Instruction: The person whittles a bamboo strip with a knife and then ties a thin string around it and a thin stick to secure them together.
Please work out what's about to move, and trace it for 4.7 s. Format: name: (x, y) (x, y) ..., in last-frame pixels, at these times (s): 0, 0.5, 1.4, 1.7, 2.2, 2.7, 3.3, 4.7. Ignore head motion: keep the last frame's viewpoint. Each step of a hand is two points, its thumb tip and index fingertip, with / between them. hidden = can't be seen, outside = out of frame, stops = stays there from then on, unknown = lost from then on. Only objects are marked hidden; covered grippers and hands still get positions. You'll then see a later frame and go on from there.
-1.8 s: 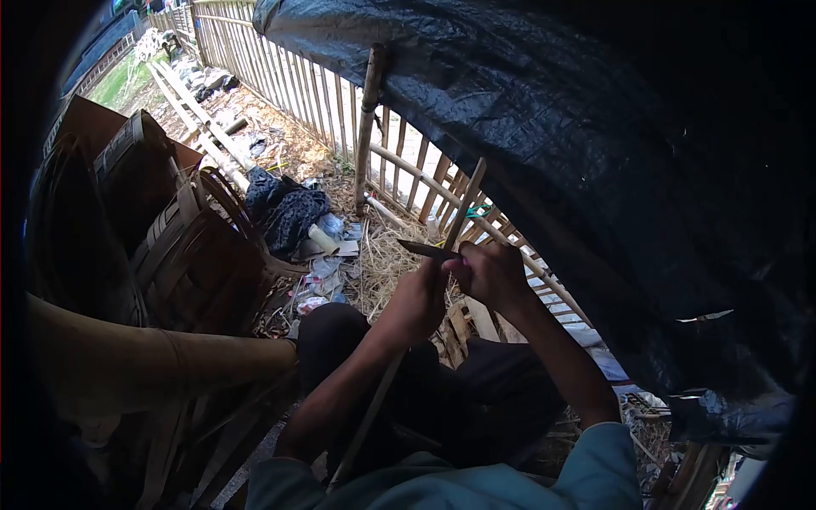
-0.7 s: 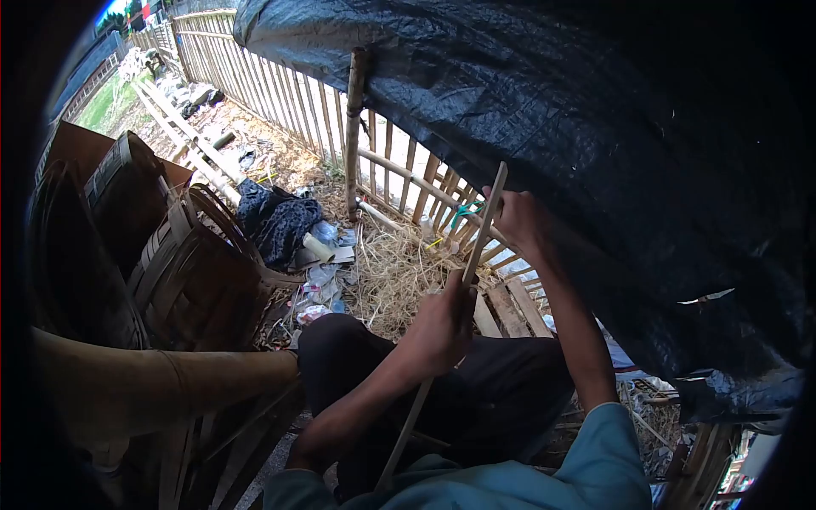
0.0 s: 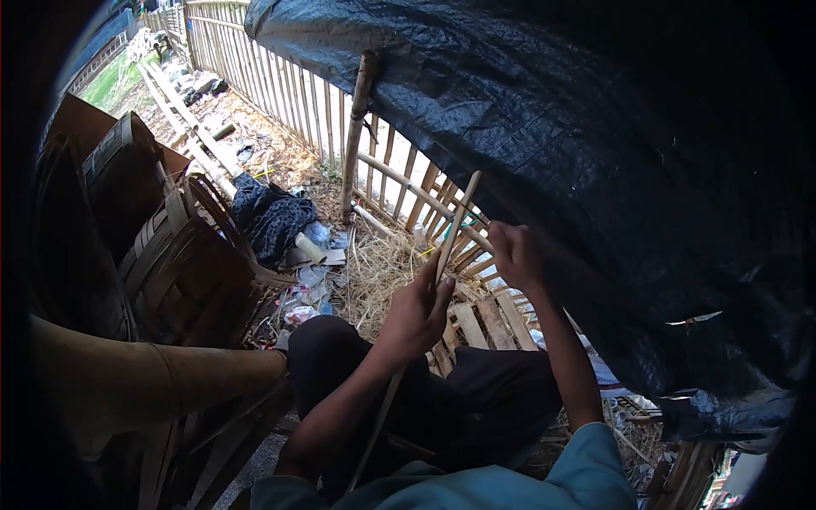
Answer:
small knife with pink handle: (488, 226) (453, 263) (477, 236) (491, 230) (504, 217) (452, 270) (523, 212) (505, 213)
left hand: (449, 280)/(441, 265) (448, 283)/(437, 289) (454, 290)/(445, 257) (461, 287)/(448, 250) (460, 286)/(444, 252) (450, 283)/(447, 271) (454, 283)/(440, 246) (450, 283)/(438, 250)
right hand: (488, 228)/(492, 241) (448, 268)/(468, 269) (473, 241)/(484, 247) (491, 220)/(497, 238) (512, 214)/(512, 245) (447, 275)/(464, 278) (524, 212)/(521, 236) (506, 213)/(496, 238)

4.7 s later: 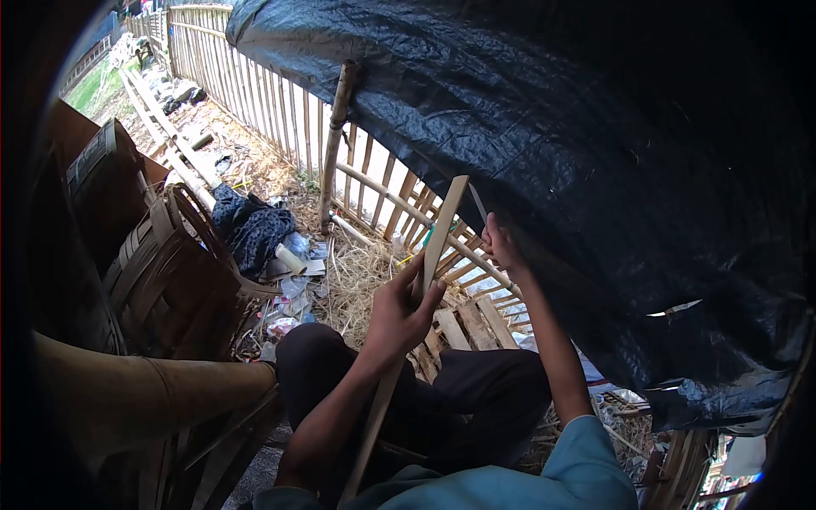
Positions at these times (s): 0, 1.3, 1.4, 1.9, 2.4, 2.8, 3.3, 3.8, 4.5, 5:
long flat bamboo strip: (404, 335) (392, 314) (395, 310) (440, 305) (422, 292) (417, 288) (401, 285) (398, 288) (399, 289) (389, 289)
small knife with pink handle: (486, 218) (445, 210) (428, 218) (495, 201) (468, 203) (455, 226) (416, 260) (421, 254) (405, 294) (407, 268)
left hand: (440, 286)/(427, 255) (396, 280)/(413, 301) (398, 279)/(418, 302) (438, 311)/(445, 329) (416, 290)/(438, 308) (413, 287)/(431, 301) (398, 279)/(410, 277) (400, 278)/(406, 293) (395, 273)/(409, 296) (388, 269)/(401, 285)
right hand: (488, 218)/(478, 242) (435, 235)/(437, 232) (416, 246)/(423, 245) (472, 205)/(477, 220) (475, 213)/(458, 233) (461, 229)/(455, 245) (424, 267)/(437, 274) (427, 260)/(433, 270) (406, 301)/(420, 295) (408, 274)/(425, 278)

